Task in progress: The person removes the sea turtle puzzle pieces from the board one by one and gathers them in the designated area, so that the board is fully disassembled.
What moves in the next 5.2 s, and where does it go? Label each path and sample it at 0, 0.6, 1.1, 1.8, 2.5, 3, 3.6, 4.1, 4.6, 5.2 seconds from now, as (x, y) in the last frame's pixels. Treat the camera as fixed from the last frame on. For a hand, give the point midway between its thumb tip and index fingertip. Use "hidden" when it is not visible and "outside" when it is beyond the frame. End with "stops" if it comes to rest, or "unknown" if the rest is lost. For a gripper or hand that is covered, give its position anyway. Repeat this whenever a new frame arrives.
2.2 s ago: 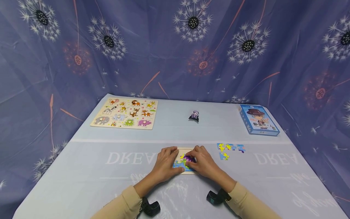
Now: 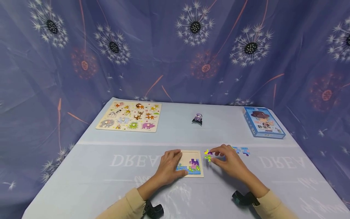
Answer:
yellow, green and purple puzzle piece: (208, 156) (239, 158) stops
left hand: (185, 165) (185, 164) (185, 164) (186, 163) (193, 162) unknown
right hand: (212, 158) (243, 160) (242, 161) (230, 162) (200, 164) stops

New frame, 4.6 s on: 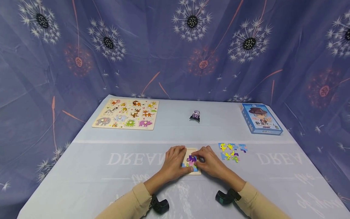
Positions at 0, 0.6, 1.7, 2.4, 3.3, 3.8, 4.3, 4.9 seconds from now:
purple and blue puzzle piece: (192, 159) (193, 159) (193, 159) (241, 155) (246, 156) stops
right hand: (194, 161) (196, 162) (195, 161) (244, 158) (249, 158) (219, 160) (185, 168) (180, 170)

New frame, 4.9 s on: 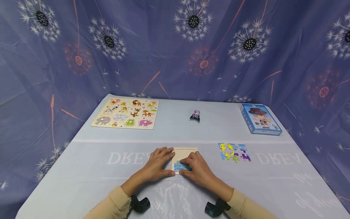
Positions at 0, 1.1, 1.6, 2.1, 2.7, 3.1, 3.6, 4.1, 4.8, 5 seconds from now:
blue corner puzzle piece: (178, 167) (178, 167) (179, 167) (179, 167) (178, 166) (178, 166) (203, 165) (226, 166) (229, 168) (228, 168)
right hand: (180, 169) (181, 170) (180, 170) (180, 170) (179, 169) (180, 168) (206, 167) (230, 168) (232, 170) (228, 170)

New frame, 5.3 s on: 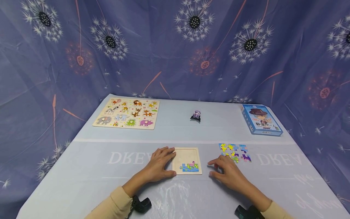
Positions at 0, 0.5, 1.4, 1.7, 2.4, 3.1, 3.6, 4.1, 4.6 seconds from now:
blue and green edge puzzle piece: (186, 168) (186, 168) (186, 168) (186, 167) (185, 166) (199, 165) (231, 165) (240, 168) (240, 168)
right hand: (210, 172) (191, 170) (188, 171) (189, 171) (187, 168) (203, 167) (235, 168) (243, 170) (242, 170)

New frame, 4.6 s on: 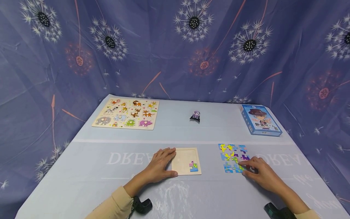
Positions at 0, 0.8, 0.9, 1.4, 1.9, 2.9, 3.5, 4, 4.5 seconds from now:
pink, green and blue corner puzzle piece: (194, 167) (194, 167) (194, 167) (194, 166) (192, 164) (201, 162) (237, 162) (248, 168) (250, 168)
right hand: (242, 170) (203, 171) (200, 171) (196, 169) (195, 167) (203, 165) (239, 167) (252, 172) (255, 172)

